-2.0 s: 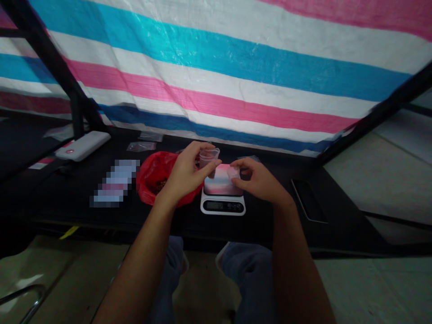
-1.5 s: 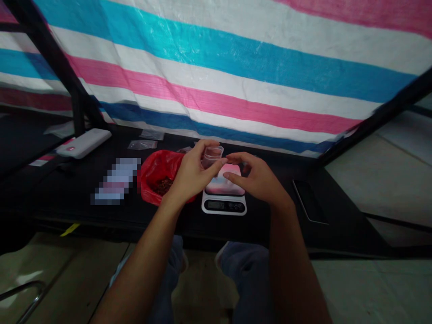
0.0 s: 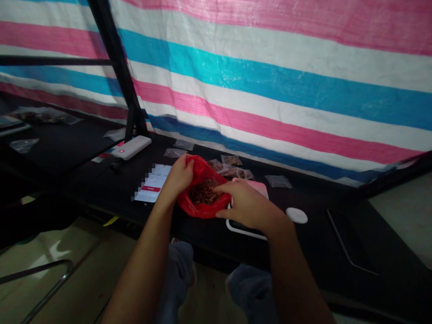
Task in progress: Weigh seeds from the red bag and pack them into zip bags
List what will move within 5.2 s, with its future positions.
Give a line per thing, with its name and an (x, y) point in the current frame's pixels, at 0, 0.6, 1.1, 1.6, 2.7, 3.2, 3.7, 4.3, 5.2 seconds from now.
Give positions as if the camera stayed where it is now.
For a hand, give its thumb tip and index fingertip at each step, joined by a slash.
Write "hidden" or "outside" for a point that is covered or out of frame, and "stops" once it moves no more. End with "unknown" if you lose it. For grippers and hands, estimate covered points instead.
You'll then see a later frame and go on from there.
left hand: (194, 160)/(196, 162) (202, 169)/(207, 168) (209, 193)/(216, 187) (207, 196)/(213, 189) (202, 197)/(208, 192) (202, 193)/(209, 195) (203, 193)/(207, 194) (204, 192)/(210, 193) (211, 193)/(215, 194)
right hand: (221, 207)/(213, 195) (259, 178)/(247, 175) (244, 178)/(236, 171) (214, 190)/(207, 192) (210, 199)/(208, 195) (209, 198)/(208, 195) (215, 193)/(210, 197) (223, 187)/(215, 188) (264, 193)/(256, 190)

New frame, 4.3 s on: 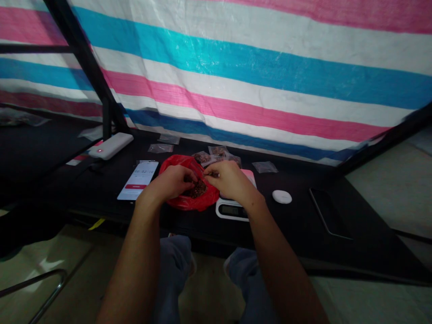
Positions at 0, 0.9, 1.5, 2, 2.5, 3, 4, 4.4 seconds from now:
small clear plastic cup: (244, 186) (244, 186) (244, 186) (244, 186) (244, 186) (244, 186) (235, 168) (240, 184)
left hand: (192, 185)/(198, 185) (199, 185)/(203, 185) (201, 185)/(204, 187) (200, 186)/(204, 188) (199, 186)/(203, 186) (197, 182)/(203, 183) (193, 182)/(196, 183) (196, 193)/(201, 191)
right hand: (210, 177)/(202, 179) (251, 179)/(243, 177) (249, 179)/(241, 175) (229, 174)/(226, 176) (232, 171)/(225, 170) (249, 180)/(243, 168) (235, 175)/(230, 165) (244, 191)/(246, 177)

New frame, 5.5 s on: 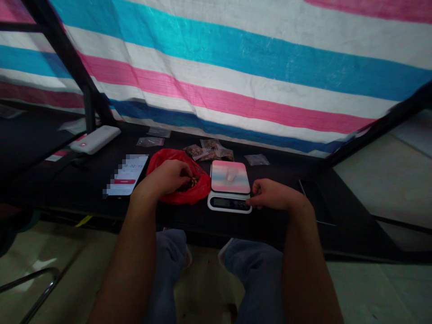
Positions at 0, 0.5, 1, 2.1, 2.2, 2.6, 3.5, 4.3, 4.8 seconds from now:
left hand: (185, 179)/(192, 180) (189, 179)/(193, 180) (190, 178)/(196, 178) (232, 169)/(240, 170) (231, 169)/(241, 170) (233, 171)/(244, 166) (185, 186)/(193, 178) (180, 184)/(190, 183) (179, 179)/(190, 179)
right hand: (248, 204)/(254, 198) (246, 197)/(255, 197) (250, 171)/(255, 178) (251, 165)/(252, 170) (251, 165)/(252, 170) (248, 164)/(250, 170) (192, 183)/(188, 182) (191, 183)/(188, 183) (195, 180)/(190, 183)

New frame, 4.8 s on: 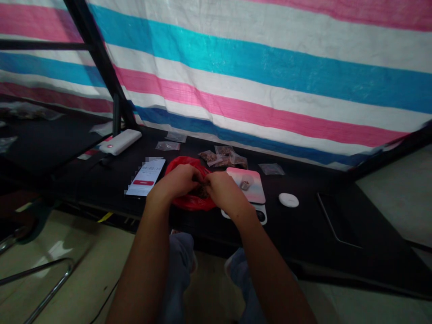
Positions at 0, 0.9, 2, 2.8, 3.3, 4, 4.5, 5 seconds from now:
red plastic bag of seeds: (190, 183) (190, 183) (190, 183) (190, 183) (197, 184) (194, 179) (181, 184) (172, 182)
small clear plastic cup: (245, 184) (245, 184) (245, 184) (245, 193) (247, 190) hidden hidden (245, 184)
left hand: (195, 184)/(204, 184) (210, 180)/(217, 180) (250, 179)/(259, 176) (212, 165)/(221, 160) (202, 165)/(206, 166) (192, 157)/(193, 158) (175, 165)/(179, 162) (190, 181)/(198, 179)
right hand: (210, 186)/(205, 188) (248, 176)/(242, 172) (262, 169)/(258, 165) (241, 203)/(239, 203) (247, 195)/(242, 198) (219, 179)/(207, 169) (228, 170)/(221, 164) (220, 174)/(216, 175)

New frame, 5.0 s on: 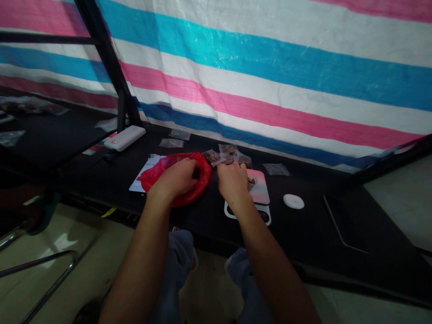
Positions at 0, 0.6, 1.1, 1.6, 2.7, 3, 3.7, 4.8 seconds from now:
red plastic bag of seeds: (175, 179) (189, 179) stops
left hand: (193, 179)/(201, 178) (195, 181)/(208, 178) (202, 176)/(208, 177) (230, 168)/(236, 167) (254, 179)/(263, 179) (252, 176)/(258, 175) (215, 197)/(218, 196) (220, 184)/(221, 186)
right hand: (224, 172)/(220, 174) (252, 171)/(245, 172) (261, 168)/(254, 168) (267, 168)/(262, 169) (269, 170)/(265, 168) (269, 178)/(264, 177) (259, 173)/(256, 176) (261, 166)/(253, 168)

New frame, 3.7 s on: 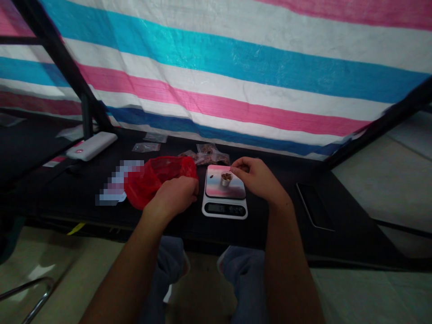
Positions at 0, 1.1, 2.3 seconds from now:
left hand: (191, 198)/(195, 196) (195, 184)/(198, 186) (211, 175)/(210, 176)
right hand: (232, 169)/(230, 172) (233, 163)/(227, 165) (241, 163)/(237, 165)

